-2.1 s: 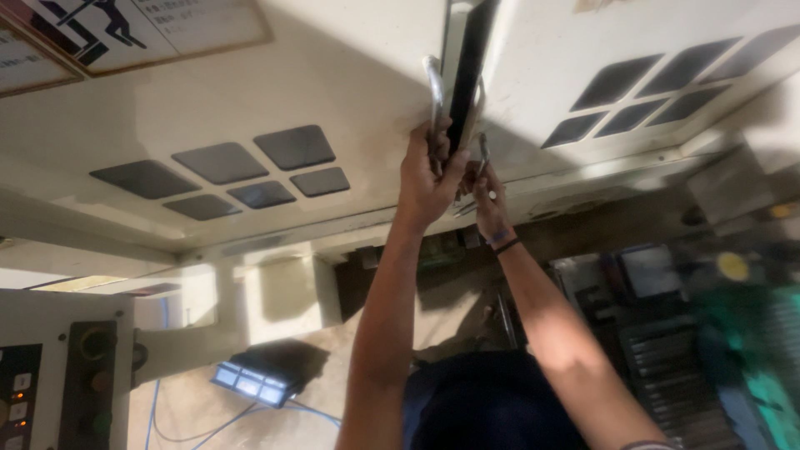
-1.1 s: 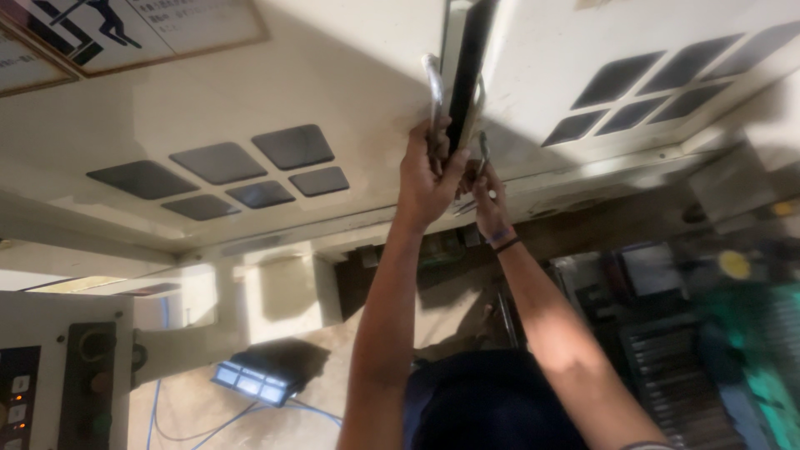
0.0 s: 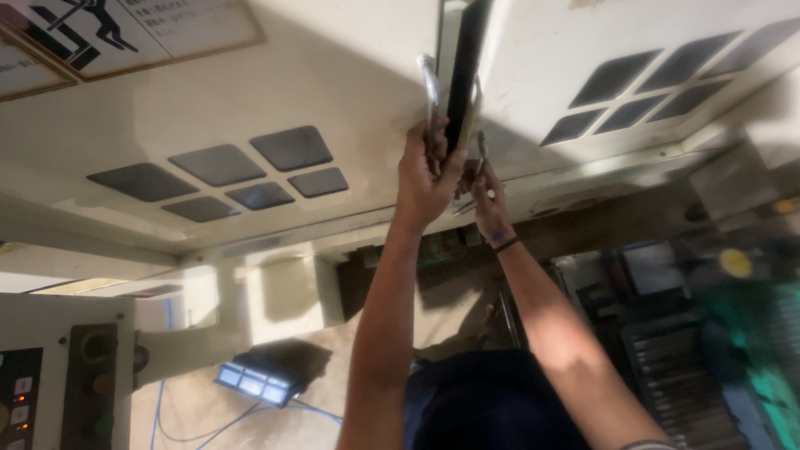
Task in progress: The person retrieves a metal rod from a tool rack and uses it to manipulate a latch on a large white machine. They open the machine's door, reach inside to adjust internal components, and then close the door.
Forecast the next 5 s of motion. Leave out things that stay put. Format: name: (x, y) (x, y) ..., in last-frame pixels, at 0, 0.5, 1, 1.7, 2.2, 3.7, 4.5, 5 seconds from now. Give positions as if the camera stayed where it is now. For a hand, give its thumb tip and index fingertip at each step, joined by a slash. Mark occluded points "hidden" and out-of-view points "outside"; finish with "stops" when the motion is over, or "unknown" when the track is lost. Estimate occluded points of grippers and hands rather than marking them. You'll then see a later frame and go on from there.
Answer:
white sliding machine door with red warning labels: (254, 127) (254, 126) (258, 125) (195, 135) (112, 144) (192, 126) (238, 118) (239, 127)
white sliding machine door with tape residue: (610, 71) (610, 71) (615, 75) (622, 73) (618, 72) (592, 67) (587, 66) (587, 74)
thin metal rod: (466, 206) (466, 206) (470, 210) (471, 206) (465, 209) (449, 207) stops
left hand: (461, 151)/(442, 123) (462, 152)/(441, 122) (465, 149)/(447, 122) (408, 148)/(392, 142) (338, 154)/(321, 159) (417, 148)/(398, 139) (456, 145)/(441, 127) (455, 147)/(440, 131)
right hand: (480, 180)/(463, 166) (481, 180)/(462, 167) (483, 177)/(466, 165) (487, 173)/(474, 161) (486, 180)/(468, 167) (455, 180)/(443, 166) (473, 149)/(447, 152) (469, 159)/(459, 169)

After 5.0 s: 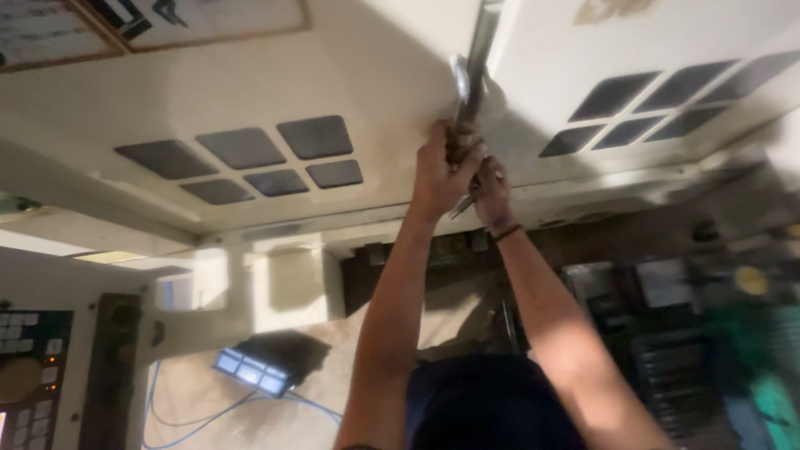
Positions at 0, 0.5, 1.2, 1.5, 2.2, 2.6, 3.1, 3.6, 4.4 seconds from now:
right hand: (488, 162)/(477, 171) (485, 163)/(471, 167) (483, 163)/(469, 166) (485, 164)/(469, 160) (482, 165)/(468, 164) (485, 167)/(471, 159) (483, 167)/(470, 157) (481, 166)/(468, 172) (479, 165)/(461, 167)

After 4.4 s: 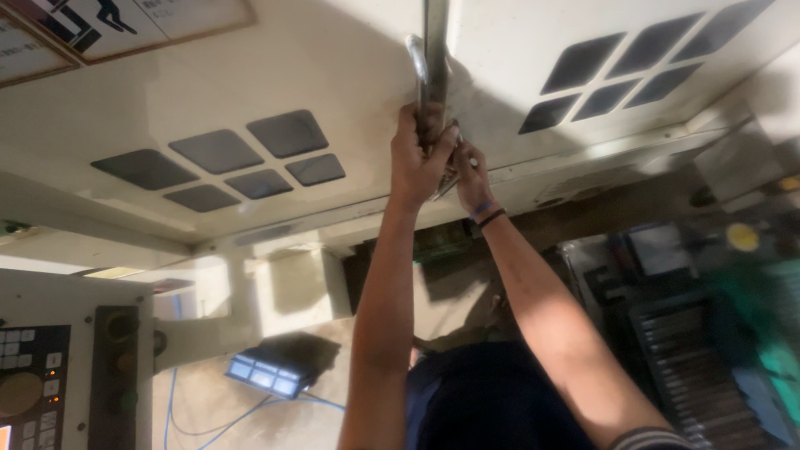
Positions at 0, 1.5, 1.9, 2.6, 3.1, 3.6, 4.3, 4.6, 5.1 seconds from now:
white sliding machine door with tape residue: (580, 59) (580, 59) (578, 57) (576, 59) (577, 59) (578, 58) (585, 58) (586, 56) (574, 34)
thin metal rod: (445, 188) (446, 187) (445, 186) (445, 187) (445, 187) (446, 187) (451, 185) (456, 180) (452, 173)
right hand: (459, 146)/(442, 150) (458, 146)/(443, 147) (457, 146)/(442, 147) (456, 148)/(442, 153) (457, 148)/(442, 150) (462, 153)/(458, 145) (467, 155)/(464, 144) (469, 153)/(464, 143) (459, 146)/(450, 138)

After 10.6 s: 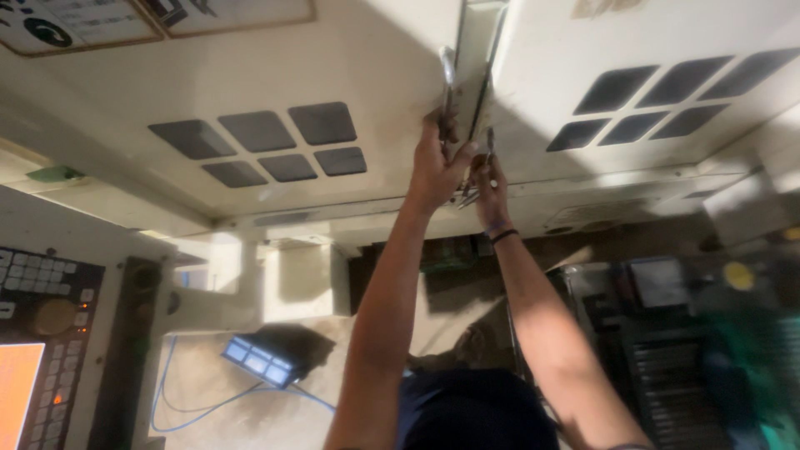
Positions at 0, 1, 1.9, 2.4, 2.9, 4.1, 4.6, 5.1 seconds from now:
white sliding machine door with red warning labels: (282, 98) (127, 114) (141, 75) (115, 78) (125, 91) (141, 85) (125, 67) (134, 41)
white sliding machine door with tape residue: (616, 79) (593, 96) stops
thin metal rod: (469, 200) (484, 225) (389, 158) (329, 25) (368, 30) (348, 61) hidden hidden
left hand: (472, 145)/(449, 111) (329, 138)/(312, 141) (280, 115)/(266, 118) (253, 110)/(232, 110) (252, 114)/(245, 118) (251, 112)/(225, 105) (252, 108)/(226, 103) (249, 96)/(193, 77)
right hand: (484, 165)/(474, 162) (507, 210)/(504, 194) (413, 136)/(406, 142) (339, 33)/(329, 38) (379, 20)/(361, 11) (357, 24)/(346, 15) (365, 23)/(361, 13) (361, 35)/(365, 24)

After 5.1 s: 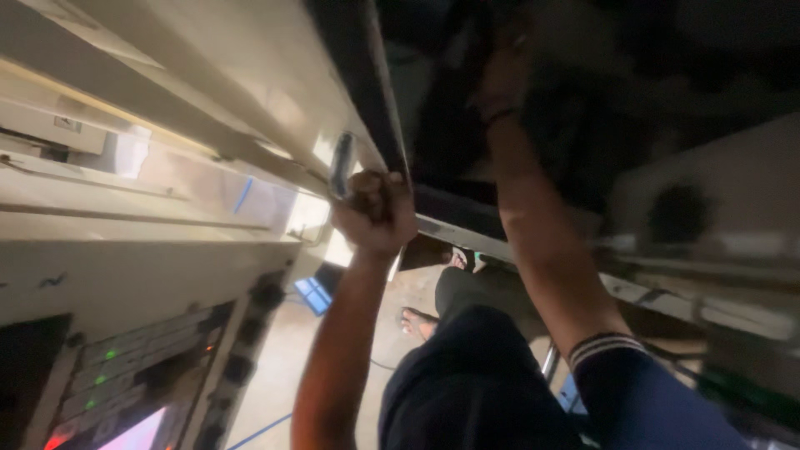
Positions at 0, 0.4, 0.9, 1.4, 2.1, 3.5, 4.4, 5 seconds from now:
white sliding machine door with red warning labels: (269, 87) (285, 86) (284, 82) (287, 123) (210, 118) (404, 153) stops
white sliding machine door with tape residue: (731, 294) (731, 294) (731, 294) (731, 294) (731, 294) outside outside outside
thin metal rod: hidden hidden hidden hidden (567, 357) outside outside outside
left hand: (389, 174)/(336, 159) (393, 182)/(339, 191) (392, 175)/(345, 178) (390, 207)/(373, 218) (443, 257)/(433, 264) (777, 360)/(700, 294) outside outside
right hand: (502, 41)/(509, 25) (501, 39)/(505, 29) (495, 37)/(493, 31) (489, 32)/(485, 30) (562, 356)/(560, 339) outside outside outside

